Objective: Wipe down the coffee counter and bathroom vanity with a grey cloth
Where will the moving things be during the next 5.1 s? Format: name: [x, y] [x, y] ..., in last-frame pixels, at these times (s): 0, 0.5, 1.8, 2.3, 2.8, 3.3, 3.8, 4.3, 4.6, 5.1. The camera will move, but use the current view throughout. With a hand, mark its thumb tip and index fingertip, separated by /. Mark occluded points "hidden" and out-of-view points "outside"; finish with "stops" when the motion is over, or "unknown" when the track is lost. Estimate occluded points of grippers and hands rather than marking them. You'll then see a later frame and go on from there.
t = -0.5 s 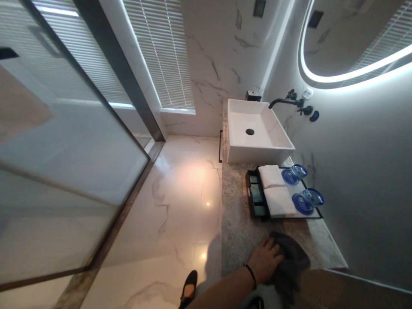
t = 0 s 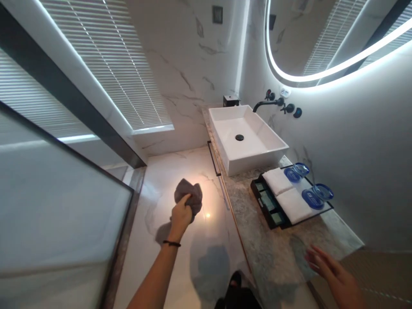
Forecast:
grey cloth: [275, 202] [238, 162] [253, 132] [265, 156] [327, 172] [303, 150] [268, 158] [259, 154] stops
black amenity tray box: [291, 196] [290, 199] [287, 223] [290, 216] [292, 209] [285, 204] stops
black drawer with teal toiletry packets: [268, 203] [268, 203] [262, 233] [260, 226] [257, 220] [255, 214] stops
right hand: [317, 256]/[311, 249] [283, 224]/[292, 225] [289, 253]/[291, 271] unknown

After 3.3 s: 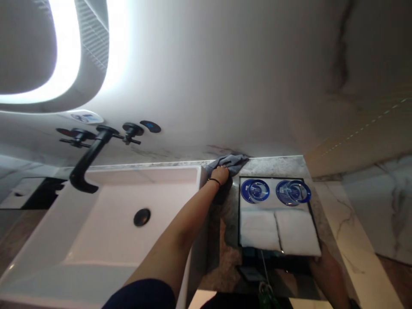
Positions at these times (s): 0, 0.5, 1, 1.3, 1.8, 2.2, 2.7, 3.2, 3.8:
grey cloth: [227, 166] [231, 256] outside stops
black drawer with teal toiletry packets: [278, 260] [275, 255] [285, 273] [284, 273] [282, 272] [288, 289] stops
folded white towel: [259, 230] [259, 230] [259, 230] [259, 230] [259, 230] [267, 235] [273, 264] [262, 233] [263, 235]
folded white towel: [298, 233] [298, 233] [298, 233] [298, 233] [298, 233] [299, 234] [306, 251] [301, 236] [303, 238]
left hand: [229, 175]/[228, 172] [227, 245]/[230, 231] [285, 296]/[288, 275] [280, 290]/[281, 270] [287, 300]/[285, 283] [255, 227]/[260, 214] [263, 294]/[275, 284] [252, 221]/[252, 210] [269, 201]/[264, 187]
right hand: [311, 249]/[314, 239] [312, 263]/[311, 249] [302, 295]/[289, 276] [298, 296]/[291, 277] [294, 295]/[288, 282] [307, 236]/[298, 217] [326, 275]/[314, 260] [300, 229]/[291, 212] [299, 203]/[290, 182]

